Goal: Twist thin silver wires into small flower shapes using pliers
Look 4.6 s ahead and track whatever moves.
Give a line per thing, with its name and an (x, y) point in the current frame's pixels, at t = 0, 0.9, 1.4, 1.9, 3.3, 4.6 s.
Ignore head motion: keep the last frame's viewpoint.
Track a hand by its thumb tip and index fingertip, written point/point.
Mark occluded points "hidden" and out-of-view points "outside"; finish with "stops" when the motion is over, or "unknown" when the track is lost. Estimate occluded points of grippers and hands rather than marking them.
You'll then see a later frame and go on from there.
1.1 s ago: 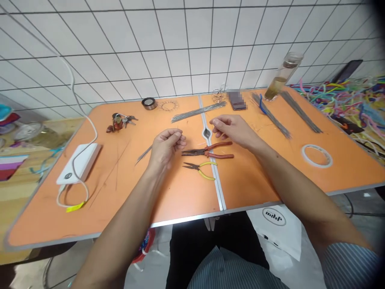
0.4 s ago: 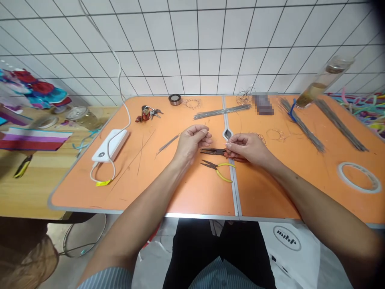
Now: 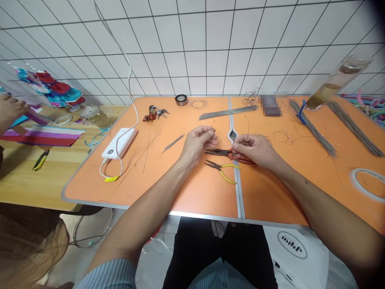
thin curved silver wire: (223, 142) (234, 148) (230, 145) (228, 143) (229, 143) (225, 139)
left hand: (217, 131)/(214, 131) (235, 144)/(228, 143) (222, 131)/(219, 137) (219, 130)/(215, 132) (225, 137)/(222, 136) (214, 132)/(211, 130)
right hand: (227, 146)/(235, 147) (233, 136)/(239, 144) (236, 135)/(241, 143) (237, 136)/(241, 144) (239, 133)/(239, 140) (246, 131)/(245, 139)

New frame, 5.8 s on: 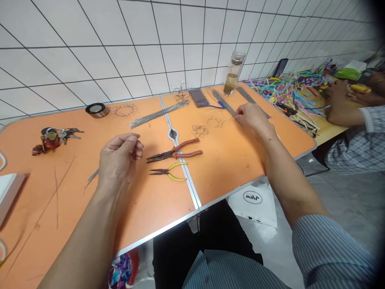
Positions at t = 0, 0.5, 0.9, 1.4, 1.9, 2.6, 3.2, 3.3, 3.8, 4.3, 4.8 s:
thin curved silver wire: (140, 139) (143, 139) (142, 138) (145, 138) (165, 145) (171, 167) (176, 170) (177, 172) (176, 172) (177, 173) (178, 175)
left hand: (140, 139)/(138, 137) (142, 139)/(140, 138) (141, 139)/(140, 138) (142, 137)/(141, 138) (142, 136)/(142, 137) (162, 143)/(163, 146) (161, 143)/(165, 149) (162, 143)/(165, 149) (163, 144)/(164, 151) stops
right hand: (240, 118)/(236, 118) (240, 129)/(236, 130) (238, 127)/(237, 127) (195, 112)/(197, 116) (169, 114)/(180, 120) (153, 141)/(163, 140) (155, 144)/(163, 141) stops

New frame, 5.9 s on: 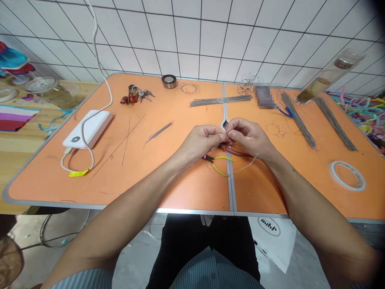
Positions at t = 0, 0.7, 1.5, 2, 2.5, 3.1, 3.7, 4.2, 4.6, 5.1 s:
thin curved silver wire: (233, 173) (234, 175) (234, 175) (233, 177) (231, 180) (231, 179) (232, 174) stops

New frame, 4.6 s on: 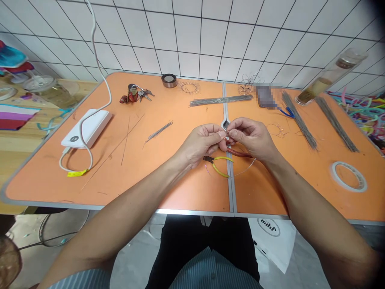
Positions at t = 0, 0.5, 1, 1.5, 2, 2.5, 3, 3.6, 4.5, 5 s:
thin curved silver wire: (232, 176) (232, 176) (232, 175) (233, 175) (232, 176) (233, 178) (230, 179) (232, 176) (230, 152) (219, 130)
left hand: (232, 133)/(223, 138) (231, 134)/(223, 139) (231, 134)/(224, 140) (230, 134)/(223, 140) (232, 135)/(224, 139) (232, 133)/(224, 136) (231, 131)/(222, 133) (227, 134)/(223, 137) (220, 127)/(217, 128) (207, 115)/(203, 117)
right hand: (228, 133)/(228, 133) (227, 134)/(228, 134) (227, 133)/(228, 135) (228, 134)/(228, 135) (224, 136)/(228, 137) (223, 137)/(228, 136) (224, 137)/(225, 134) (229, 131)/(225, 137) (234, 121)/(234, 121) (243, 115)/(236, 120)

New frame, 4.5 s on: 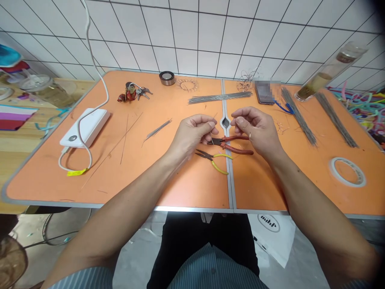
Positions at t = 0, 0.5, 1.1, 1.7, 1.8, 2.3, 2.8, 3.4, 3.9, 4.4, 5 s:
thin curved silver wire: (229, 149) (218, 127) (219, 116) (221, 115) (221, 115) (220, 114) (199, 112) stops
blue pipe cleaner: (288, 111) (288, 111) (288, 111) (288, 111) (288, 111) (288, 111) (288, 111) (301, 102) (290, 113) stops
bundle of straight silver wires: (299, 117) (299, 117) (299, 117) (299, 117) (299, 117) (299, 117) (298, 115) (307, 114) (312, 113) (304, 119) (304, 119)
left hand: (219, 123)/(216, 125) (206, 112)/(202, 114) (202, 103)/(198, 106) (205, 105)/(199, 108) (206, 105)/(199, 108) (201, 111)/(198, 110) stops
right hand: (232, 117)/(232, 118) (241, 111)/(235, 117) (245, 111)/(242, 112) (248, 108)/(246, 111) (248, 109)/(245, 112) (248, 112)/(245, 113) (302, 125)/(308, 120) (311, 123)/(310, 119) (320, 120)/(318, 117) (310, 116)/(312, 113) (258, 103)/(273, 94)

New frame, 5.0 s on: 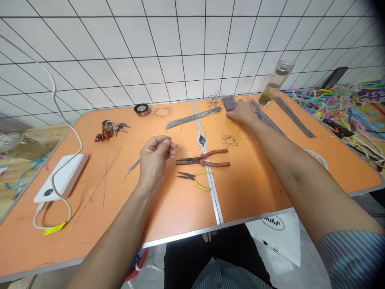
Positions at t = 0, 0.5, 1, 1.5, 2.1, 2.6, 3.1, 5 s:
thin curved silver wire: (170, 139) (172, 138) (173, 138) (170, 138) (169, 138) (166, 137) (162, 144) (165, 149)
left hand: (172, 141)/(169, 140) (173, 141)/(170, 141) (173, 140)/(171, 141) (171, 139)/(169, 140) (170, 139)/(167, 140) (163, 140)/(163, 138) (162, 148)/(159, 144) (167, 153)/(162, 149)
right hand: (228, 115)/(238, 105) (236, 107)/(247, 102) (238, 108)/(248, 102) (231, 113)/(237, 105) (233, 149)/(230, 146) (260, 219)/(254, 203) (316, 174)/(311, 168) unknown

